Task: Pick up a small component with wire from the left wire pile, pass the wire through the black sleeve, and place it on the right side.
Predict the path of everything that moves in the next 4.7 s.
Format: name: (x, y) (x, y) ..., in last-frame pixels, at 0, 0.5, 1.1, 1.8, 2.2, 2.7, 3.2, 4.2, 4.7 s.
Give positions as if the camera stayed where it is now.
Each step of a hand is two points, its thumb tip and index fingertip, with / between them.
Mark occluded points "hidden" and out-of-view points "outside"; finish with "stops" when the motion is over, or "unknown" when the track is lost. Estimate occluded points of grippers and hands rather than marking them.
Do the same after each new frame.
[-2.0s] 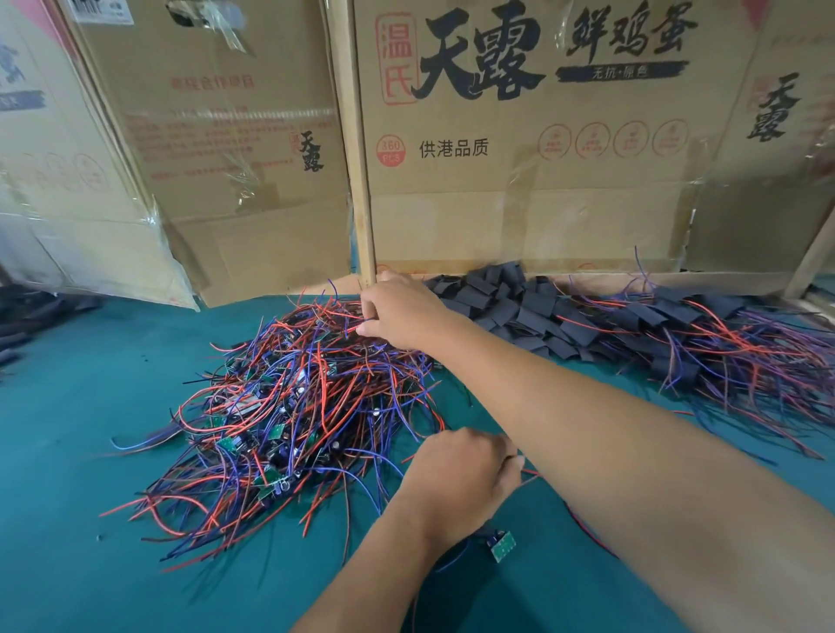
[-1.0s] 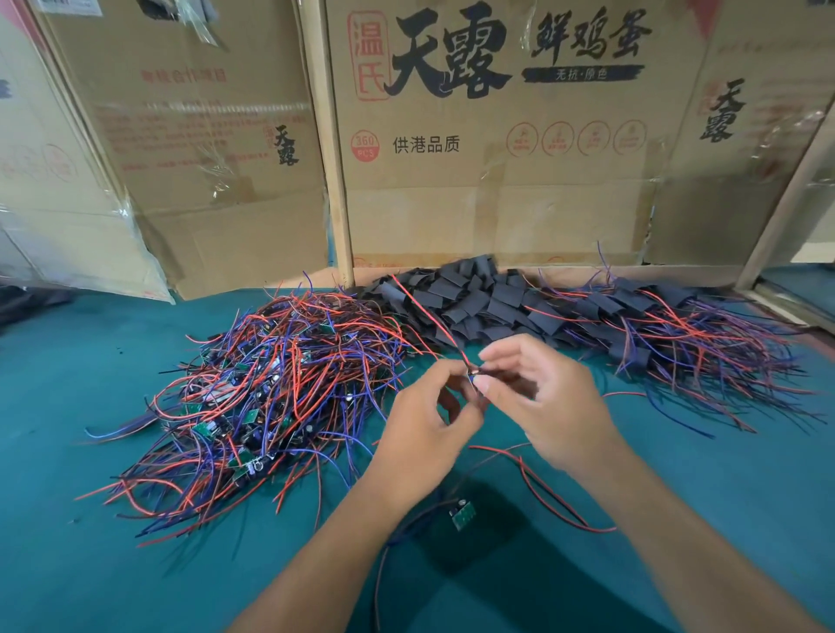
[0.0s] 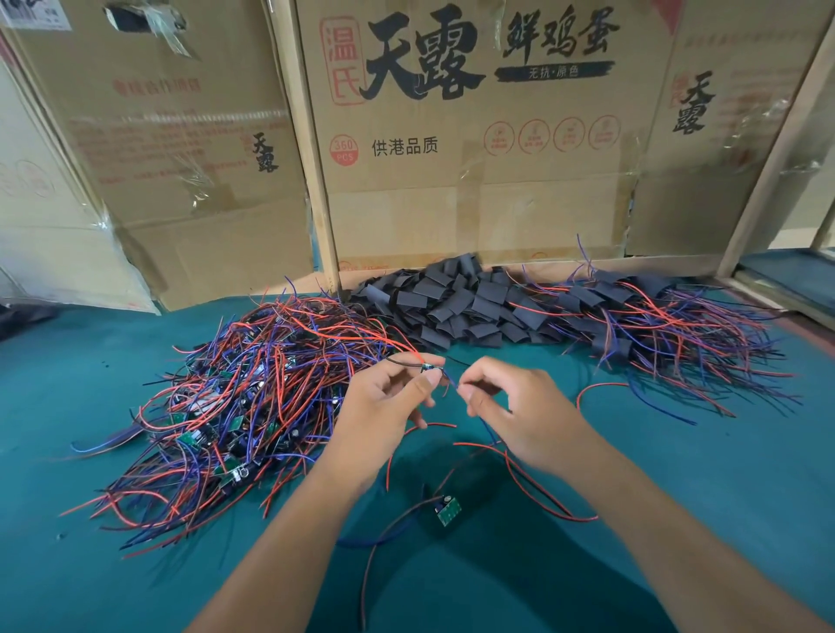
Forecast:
small circuit board with wires: (429, 369) (397, 371) (395, 374) (395, 374) (427, 379) (425, 376) (345, 346) (335, 352) (348, 351)
black sleeve: hidden hidden (488, 343) (508, 399) (463, 395) (470, 398) (484, 405) (460, 408) (468, 408)
left hand: (435, 372)/(443, 366) (408, 368)/(411, 374) (416, 376)/(412, 374) (415, 376)/(412, 375) (451, 391)/(450, 382) (452, 385)/(448, 373) (358, 338)/(357, 338) (353, 343)/(346, 348) (366, 345)/(362, 344)
right hand: (465, 390)/(466, 401) (490, 326)/(483, 315) (483, 340)/(488, 341) (536, 403)/(524, 396) (471, 392)/(465, 411) (471, 385)/(461, 386) (478, 425)/(471, 403) (459, 430)/(451, 404) (463, 427)/(457, 402)

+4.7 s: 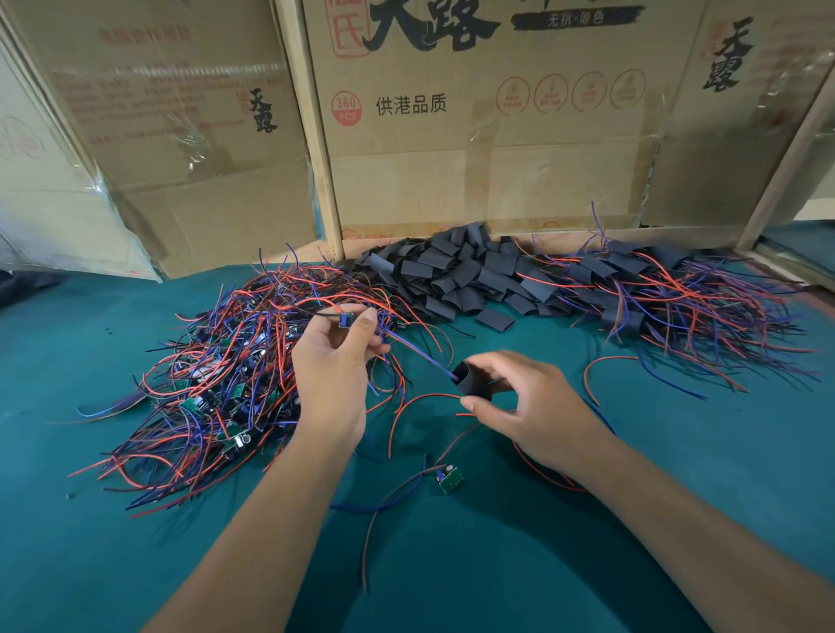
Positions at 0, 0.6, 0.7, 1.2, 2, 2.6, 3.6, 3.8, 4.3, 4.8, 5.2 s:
small circuit board with wires: (350, 320) (450, 347) (455, 347) (462, 356) (463, 376) (474, 374) (570, 232) (613, 230) hidden hidden hidden
black sleeve: (472, 380) (493, 363) (490, 363) (487, 363) (478, 377) (479, 375) (570, 232) (613, 230) hidden hidden hidden
left hand: (368, 314)/(364, 312) (438, 340)/(460, 347) (442, 341)/(459, 347) (456, 349)/(454, 360) (458, 370)/(458, 374) (465, 371)/(475, 370) (468, 359)/(466, 372) (465, 370)/(463, 377) (449, 359)/(448, 369) (415, 352)/(444, 381) (419, 370)/(436, 382)
right hand: (466, 399)/(461, 373) (484, 378)/(482, 346) (485, 379)/(481, 345) (482, 380)/(475, 341) (470, 393)/(461, 351) (480, 371)/(478, 388) (572, 226)/(568, 238) (616, 213)/(627, 237) (626, 231)/(658, 223) (343, 298)/(345, 308) (327, 291)/(327, 294)

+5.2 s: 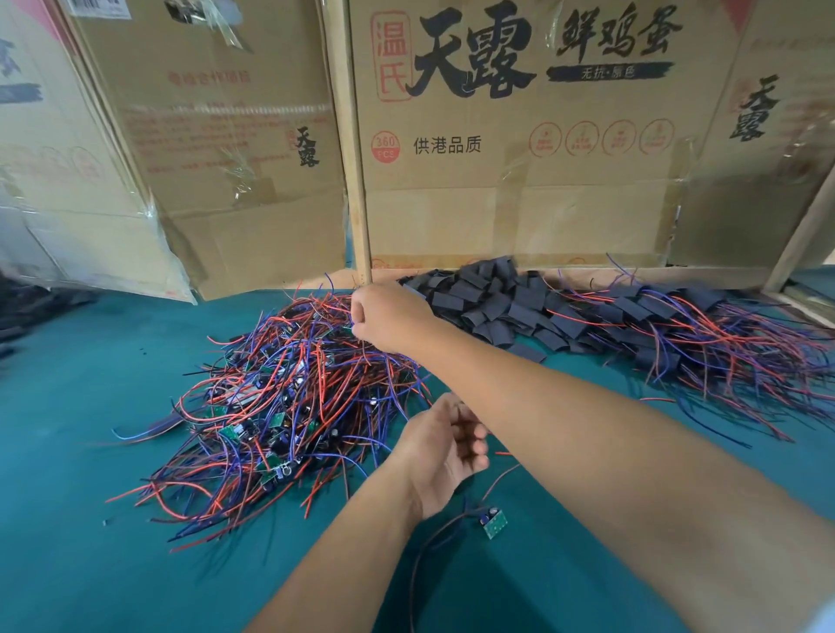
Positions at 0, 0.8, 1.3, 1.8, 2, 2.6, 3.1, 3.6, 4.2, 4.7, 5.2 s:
small circuit board with wires: hidden (368, 322) (509, 381) (495, 372) (462, 356) (444, 351) (447, 353) (444, 354) (451, 356) (486, 373) (473, 363)
black sleeve: hidden hidden hidden hidden hidden hidden (576, 330) (559, 335) (535, 340) (551, 351) (577, 367)
left hand: (458, 405)/(476, 418) (463, 404)/(480, 419) (498, 380)/(500, 381) (504, 382)/(496, 367) (464, 359)/(460, 352) (441, 352)/(459, 339) (441, 351)/(459, 343) (440, 351)/(456, 343) (445, 349)/(465, 344) (480, 365)/(505, 359) (466, 359)/(487, 355)
right hand: (366, 321)/(365, 324) (371, 313)/(381, 313) (516, 397)/(516, 380) (514, 395)/(521, 373) (510, 402)/(508, 390) (604, 349)/(587, 339) (574, 337)/(581, 328) (591, 363)/(583, 370) (543, 339)/(533, 337) (503, 418)/(478, 416) (576, 365)/(558, 361)

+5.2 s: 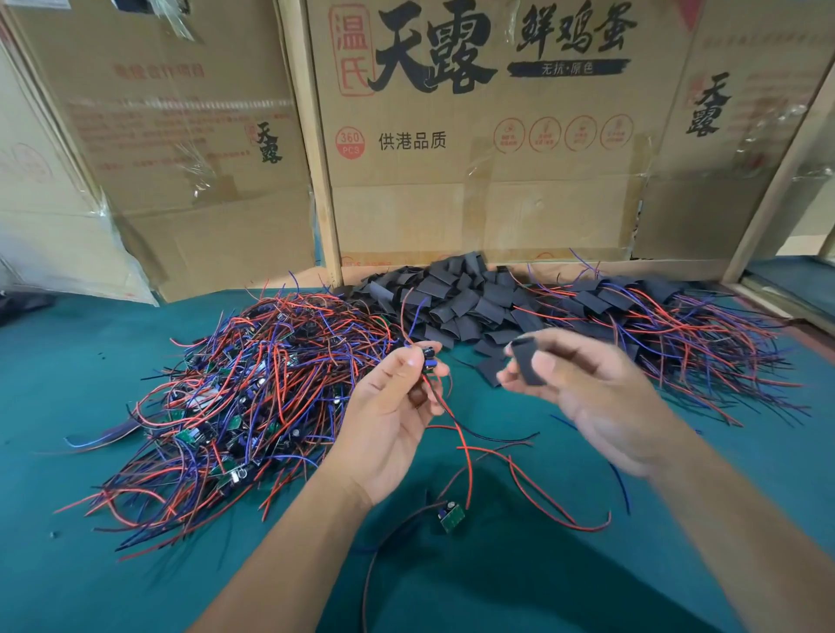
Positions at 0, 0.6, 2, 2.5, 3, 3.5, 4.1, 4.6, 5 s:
small circuit board with wires: (428, 359) (468, 369) hidden (472, 453) (472, 454) (481, 461) (485, 462) (481, 453) (486, 440)
black sleeve: (527, 360) (499, 383) (492, 429) (507, 341) (486, 364) (466, 379) (449, 376) (414, 365) (390, 371)
left hand: (420, 355)/(442, 351) (468, 374)/(478, 377) (397, 350)/(439, 348) (462, 371)/(480, 390) (450, 393)/(460, 384) (460, 389)/(465, 370) (465, 388)/(459, 368) (435, 374)/(447, 375) (394, 352)/(420, 358)
right hand: (525, 358)/(511, 355) (500, 381)/(473, 373) (491, 429)/(471, 422) (518, 346)/(509, 340) (493, 370)/(479, 344) (465, 389)/(452, 373) (477, 386)/(458, 352) (462, 458)/(476, 462) (481, 446)/(473, 437)

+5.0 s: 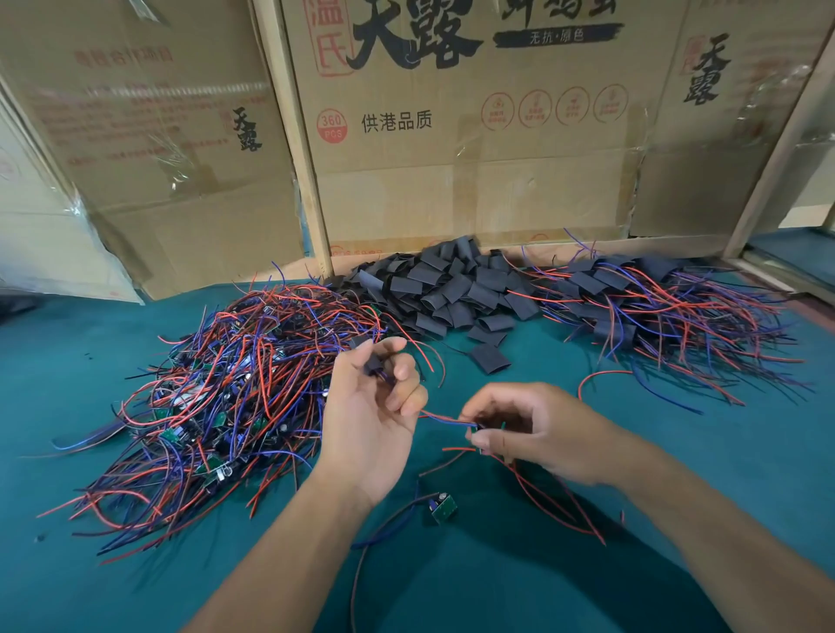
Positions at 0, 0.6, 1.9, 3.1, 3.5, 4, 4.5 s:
small circuit board with wires: (476, 429) (485, 384) (475, 387) (465, 377) (453, 384) (468, 388) (513, 326)
black sleeve: (374, 362) (435, 370) (453, 375) (451, 374) (449, 384) (468, 388) (513, 326)
left hand: (378, 342)/(405, 347) (448, 363)/(477, 358) (466, 369)/(496, 375) (455, 376)/(470, 386) (456, 380)/(460, 385) (474, 400)/(471, 394) (488, 398)/(472, 384)
right hand: (471, 436)/(463, 427) (472, 400)/(462, 382) (482, 386)/(459, 385) (478, 385)/(476, 376) (486, 388)/(486, 394) (479, 404)/(472, 377) (521, 340)/(522, 326)

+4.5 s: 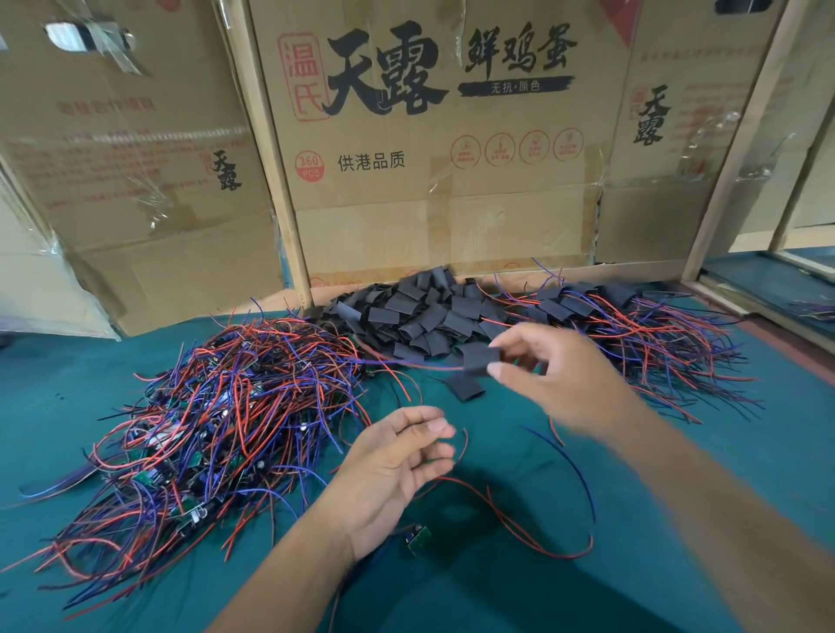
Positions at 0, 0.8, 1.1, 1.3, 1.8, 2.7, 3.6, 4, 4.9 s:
small circuit board with wires: hidden (196, 515) (196, 515) (196, 515) (194, 503) (350, 372) (320, 366) (316, 365) (275, 351)
black sleeve: hidden hidden hidden hidden hidden hidden (471, 343) (478, 331) (431, 438)
left hand: (457, 428)/(444, 415) (425, 436)/(428, 446) (306, 401)/(312, 408) (195, 482)/(190, 491) (225, 504)/(210, 496) (354, 375)/(369, 360) (337, 379)/(349, 351) (333, 378)/(346, 349) (294, 361)/(300, 335)
right hand: (488, 371)/(489, 358) (449, 394)/(454, 375) (430, 425)/(428, 410) (435, 420)/(432, 408) (434, 421)/(430, 410) (454, 405)/(444, 404) (480, 353)/(463, 342) (483, 327)/(489, 336) (428, 443)/(421, 425)

